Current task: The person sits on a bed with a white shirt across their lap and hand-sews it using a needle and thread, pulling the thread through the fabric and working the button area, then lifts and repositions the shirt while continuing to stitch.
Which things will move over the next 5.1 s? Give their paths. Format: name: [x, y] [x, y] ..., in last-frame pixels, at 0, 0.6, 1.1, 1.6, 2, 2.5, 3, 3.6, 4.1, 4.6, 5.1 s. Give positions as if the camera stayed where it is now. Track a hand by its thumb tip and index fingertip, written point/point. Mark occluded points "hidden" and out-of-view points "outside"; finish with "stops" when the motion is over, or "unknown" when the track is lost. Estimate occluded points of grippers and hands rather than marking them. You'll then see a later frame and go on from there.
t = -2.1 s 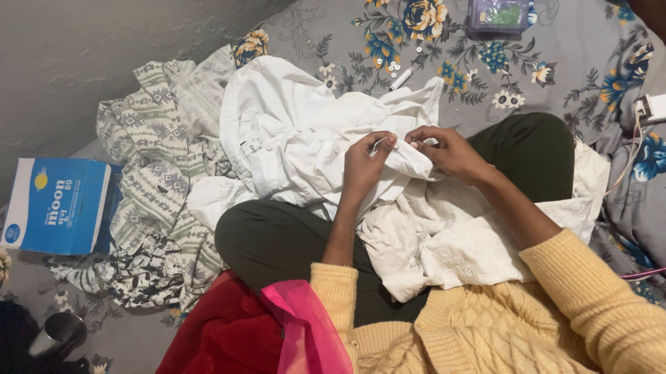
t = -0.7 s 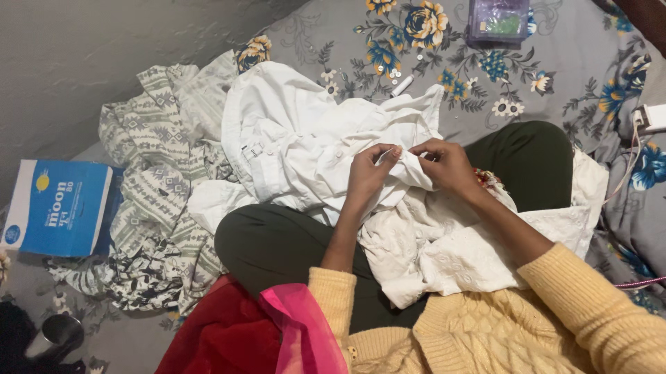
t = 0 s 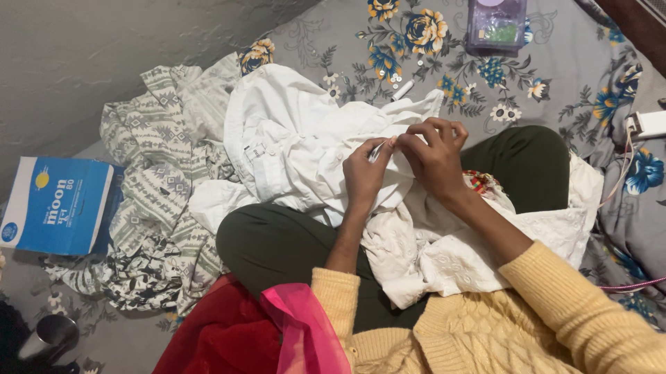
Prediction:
sewing needle with thread: [398, 141] [410, 142] [469, 102] [388, 155] [390, 155] [392, 154] [401, 153] [404, 151] [405, 152] [411, 147] [411, 147]
left hand: [392, 141]/[387, 141] [397, 143]/[394, 145] [372, 139]/[370, 143] [374, 140]/[375, 140] [377, 139]/[379, 139] [383, 142]/[380, 139] [392, 156]/[396, 142] [394, 152]/[395, 143] [399, 152]/[397, 145] stops
right hand: [401, 148]/[401, 141] [421, 139]/[423, 134] [508, 86]/[507, 87] [397, 160]/[390, 151] [397, 161]/[394, 159] [398, 159]/[399, 162] [398, 157]/[396, 158] [402, 151]/[399, 153] [408, 154]/[405, 159] [416, 149]/[414, 152] [419, 143]/[413, 146]

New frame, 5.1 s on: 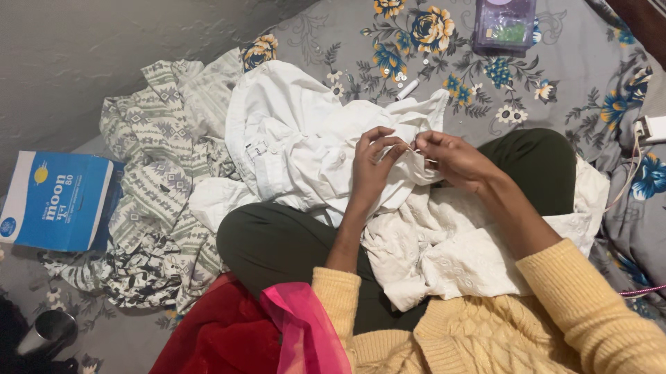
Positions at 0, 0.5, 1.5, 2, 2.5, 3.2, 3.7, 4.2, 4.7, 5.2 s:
sewing needle with thread: [414, 146] [413, 144] [409, 136] [457, 110] [459, 101] [404, 127] [406, 144] [402, 158] stops
left hand: [405, 150]/[403, 144] [404, 149]/[403, 147] [400, 143]/[396, 139] [385, 139]/[388, 137] [388, 149]/[391, 148] [384, 143]/[373, 137] [388, 145]/[395, 151] stops
right hand: [422, 143]/[416, 146] [416, 148]/[408, 149] [411, 132]/[408, 133] [469, 101]/[464, 104] [466, 86]/[470, 85] [409, 132]/[413, 126] [421, 160]/[409, 143] [407, 163]/[407, 161] stops

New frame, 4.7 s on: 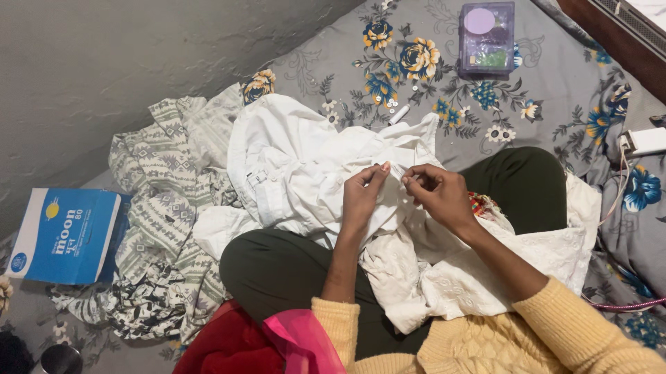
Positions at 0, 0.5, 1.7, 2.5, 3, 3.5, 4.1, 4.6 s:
sewing needle with thread: [402, 178] [401, 177] [403, 176] [406, 186] [402, 186] [400, 184] [403, 171] [408, 166]
left hand: [387, 167]/[394, 173] [390, 169]/[390, 173] [393, 168]/[392, 170] [374, 162]/[378, 168] [386, 165]/[385, 168] [386, 167]/[390, 179] [401, 171]/[399, 171] [401, 173]/[397, 176]

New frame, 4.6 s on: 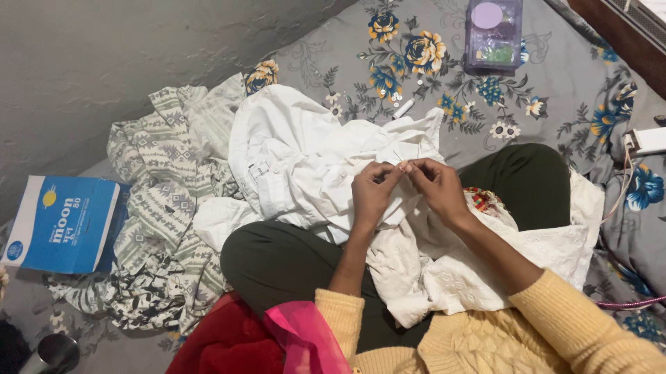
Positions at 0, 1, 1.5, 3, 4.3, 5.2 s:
sewing needle with thread: [410, 161] [411, 137] [414, 143] [405, 172] [403, 171] [404, 166]
left hand: [403, 168]/[398, 171] [405, 170]/[398, 170] [405, 171]/[398, 172] [387, 165]/[386, 164] [393, 166]/[392, 167] [400, 174]/[400, 166]
right hand: [409, 169]/[402, 169] [415, 145]/[413, 134] [416, 138]/[413, 140] [426, 153]/[421, 154] [408, 178]/[406, 173] [409, 168]/[406, 166]

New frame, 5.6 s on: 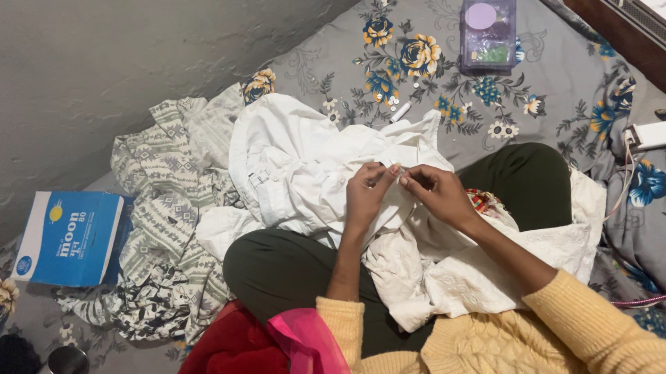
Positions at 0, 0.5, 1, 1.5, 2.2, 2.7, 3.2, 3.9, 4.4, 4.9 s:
white shirt: [321, 173] [320, 172] [320, 173] [321, 174] [323, 174] [323, 174] [322, 174] [321, 174] [326, 169] [406, 108]
sewing needle with thread: [401, 176] [410, 176] [407, 158] [405, 157] [462, 113] [400, 163] [393, 163] [382, 203] hidden hidden
left hand: [395, 172]/[396, 170] [388, 169]/[381, 168] [399, 175]/[394, 173] [404, 177]/[396, 178] [406, 178]/[402, 179] [396, 172]/[393, 172] [382, 171]/[392, 175] [353, 159]/[355, 158] [304, 167]/[277, 165] [396, 90]/[403, 72]
right hand: [405, 182]/[404, 179] [416, 184]/[416, 177] [412, 160]/[411, 152] [408, 153]/[406, 152] [468, 96]/[470, 96] [406, 168]/[402, 163] [400, 157]/[392, 163] [389, 200]/[387, 203] [385, 195]/[395, 165] [442, 118]/[440, 109]

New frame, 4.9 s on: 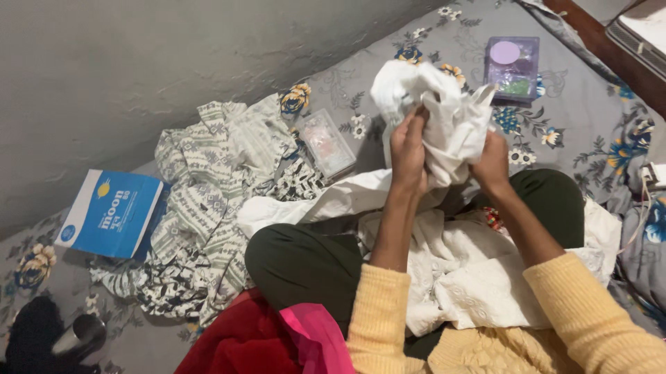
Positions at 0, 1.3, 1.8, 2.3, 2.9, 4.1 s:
white shirt: [429, 130] [332, 157] stops
sewing needle with thread: hidden [407, 178] [407, 172] [404, 164] [397, 171] [414, 168]
left hand: [420, 112]/[428, 97] [400, 183]/[403, 169] [395, 181]/[399, 173] [392, 188]/[399, 188] [386, 178]/[387, 173] [398, 186]/[397, 179]
right hand: [462, 143]/[460, 135] [412, 183]/[409, 179] [414, 175]/[412, 170] [408, 164]/[410, 160] [403, 174]/[402, 169] [421, 165]/[421, 163]

